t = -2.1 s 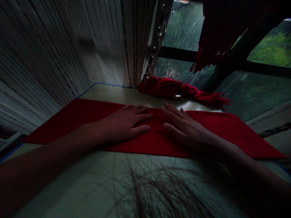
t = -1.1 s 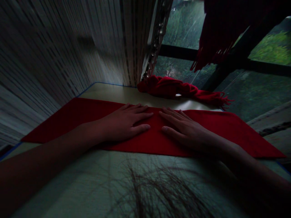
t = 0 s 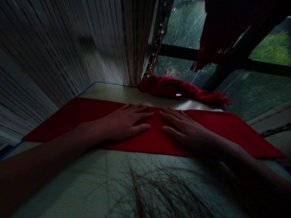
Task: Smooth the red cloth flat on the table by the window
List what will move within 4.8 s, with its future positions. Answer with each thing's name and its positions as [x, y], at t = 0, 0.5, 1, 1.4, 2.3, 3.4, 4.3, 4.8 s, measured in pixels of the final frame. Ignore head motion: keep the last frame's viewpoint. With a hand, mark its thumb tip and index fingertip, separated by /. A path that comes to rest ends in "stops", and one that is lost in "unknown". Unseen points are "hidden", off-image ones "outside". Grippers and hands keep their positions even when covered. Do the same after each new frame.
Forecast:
right hand: [161, 129]/[157, 113] [161, 129]/[158, 113] [162, 126]/[159, 111] [160, 128]/[158, 112] [162, 128]/[157, 112] [161, 128]/[159, 111] [169, 121]/[169, 108] [170, 120]/[171, 106]

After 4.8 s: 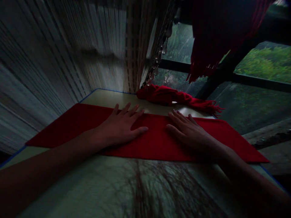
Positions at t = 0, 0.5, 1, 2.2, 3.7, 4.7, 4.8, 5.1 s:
left hand: [149, 129]/[144, 111] [150, 133]/[149, 115] [151, 133]/[149, 114] unknown
right hand: [166, 126]/[167, 113] [160, 131]/[158, 117] [161, 131]/[160, 117] [158, 134]/[156, 118] [158, 134]/[157, 118] stops

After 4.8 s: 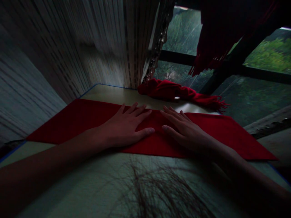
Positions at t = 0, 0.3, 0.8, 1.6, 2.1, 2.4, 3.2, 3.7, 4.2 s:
left hand: [155, 131]/[152, 111] [154, 130]/[151, 110] [154, 131]/[152, 112] [152, 131]/[150, 112] [148, 134]/[148, 115] [148, 134]/[148, 117] [146, 121]/[141, 127] [158, 108]/[155, 110] [173, 127]/[167, 112]
right hand: [161, 128]/[159, 112] [161, 128]/[158, 114] [160, 129]/[157, 114] [161, 129]/[161, 114] [159, 129]/[159, 113] [157, 129]/[156, 113] [190, 124]/[184, 114] [189, 124]/[184, 115] [170, 122]/[167, 112]

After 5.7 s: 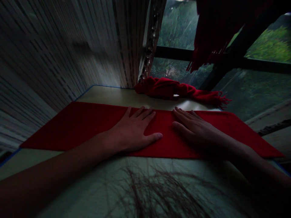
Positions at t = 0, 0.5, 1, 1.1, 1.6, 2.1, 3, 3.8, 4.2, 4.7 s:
right hand: [172, 124]/[171, 110] [167, 127]/[164, 111] [164, 126]/[161, 111] [164, 126]/[161, 109] [164, 127]/[163, 109] [164, 125]/[165, 108] stops

